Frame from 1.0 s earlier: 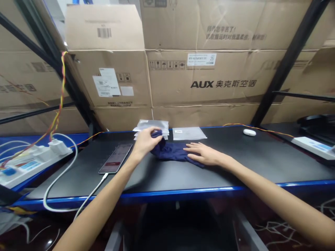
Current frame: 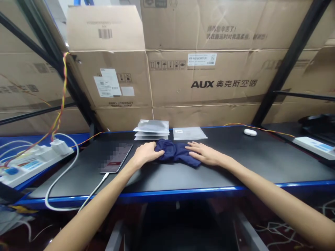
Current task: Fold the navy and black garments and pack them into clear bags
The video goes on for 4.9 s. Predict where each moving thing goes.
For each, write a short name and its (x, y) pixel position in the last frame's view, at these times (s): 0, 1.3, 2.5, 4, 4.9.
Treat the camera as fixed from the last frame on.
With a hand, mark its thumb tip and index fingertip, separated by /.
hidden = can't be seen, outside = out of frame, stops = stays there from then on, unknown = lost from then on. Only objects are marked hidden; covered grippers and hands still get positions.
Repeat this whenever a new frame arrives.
navy garment: (178, 153) (179, 158) (194, 154) (185, 156) (185, 144)
left hand: (163, 151)/(155, 152) (169, 160)/(172, 150) (175, 147)/(175, 148) (176, 147)/(181, 143) (175, 148)/(180, 146)
right hand: (190, 155)/(186, 148) (185, 165)/(176, 153) (202, 163)/(190, 151) (192, 164)/(182, 151) (183, 146)/(186, 142)

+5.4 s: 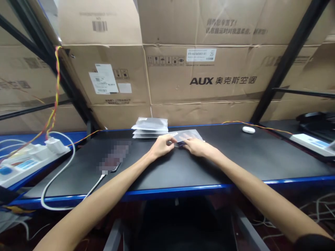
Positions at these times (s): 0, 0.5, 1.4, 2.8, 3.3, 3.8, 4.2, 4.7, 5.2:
clear plastic bag with white label: (187, 135) (185, 135) (185, 139) (186, 141) (189, 143) (189, 146) (163, 116) (153, 121) (150, 121)
left hand: (173, 144)/(177, 144) (172, 146)/(177, 145) (165, 144)/(175, 140) (183, 151)/(182, 152) (166, 144)/(167, 146) (179, 150)/(188, 144) (155, 123)/(162, 116) (151, 128)/(153, 121) (166, 141)/(169, 138)

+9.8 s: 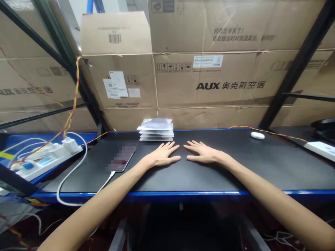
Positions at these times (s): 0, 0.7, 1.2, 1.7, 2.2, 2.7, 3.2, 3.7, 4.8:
clear plastic bag with white label: (157, 124) (157, 124) (157, 124) (157, 124) (157, 124) (158, 124) (161, 123) (187, 151) (186, 148)

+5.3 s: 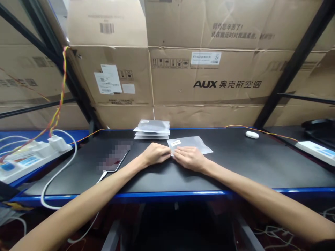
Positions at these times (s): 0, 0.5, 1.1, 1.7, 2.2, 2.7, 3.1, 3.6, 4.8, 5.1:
navy garment: hidden hidden hidden hidden (187, 161) (185, 167) (186, 166) (182, 152) (184, 156) (186, 157)
clear plastic bag with white label: (189, 145) (183, 145) (180, 146) (186, 145) (184, 144) (183, 144) (189, 133) stops
right hand: (175, 157)/(173, 157) (196, 155)/(192, 155) (201, 158)/(199, 159) (200, 161)/(196, 162) (205, 154)/(206, 158) (198, 158)/(192, 150) (198, 142)/(196, 141) (202, 143)/(198, 139) (206, 158)/(197, 147) (197, 160)/(190, 152)

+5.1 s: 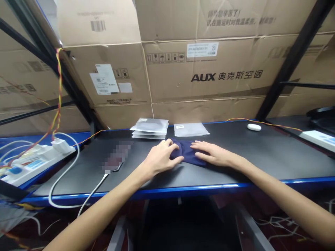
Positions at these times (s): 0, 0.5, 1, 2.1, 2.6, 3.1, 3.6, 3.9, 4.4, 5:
navy garment: (187, 153) (187, 151) (179, 152) (181, 160) (184, 160) (185, 160) (184, 160) (184, 161) (182, 162) (181, 163)
left hand: (181, 156)/(178, 150) (165, 141)/(166, 138) (148, 152)/(148, 150) (147, 176)/(152, 179) (166, 151)/(171, 148) (168, 136)/(170, 137) (168, 139)/(172, 137) (177, 154)/(180, 145) (177, 163)/(179, 148) (157, 139)/(165, 132)
right hand: (198, 155)/(190, 147) (208, 159)/(199, 149) (208, 157)/(201, 148) (219, 177)/(213, 176) (209, 152)/(202, 145) (207, 135)/(203, 137) (201, 133)/(202, 134) (192, 148)/(187, 142) (191, 162)/(184, 147) (190, 161)/(184, 147)

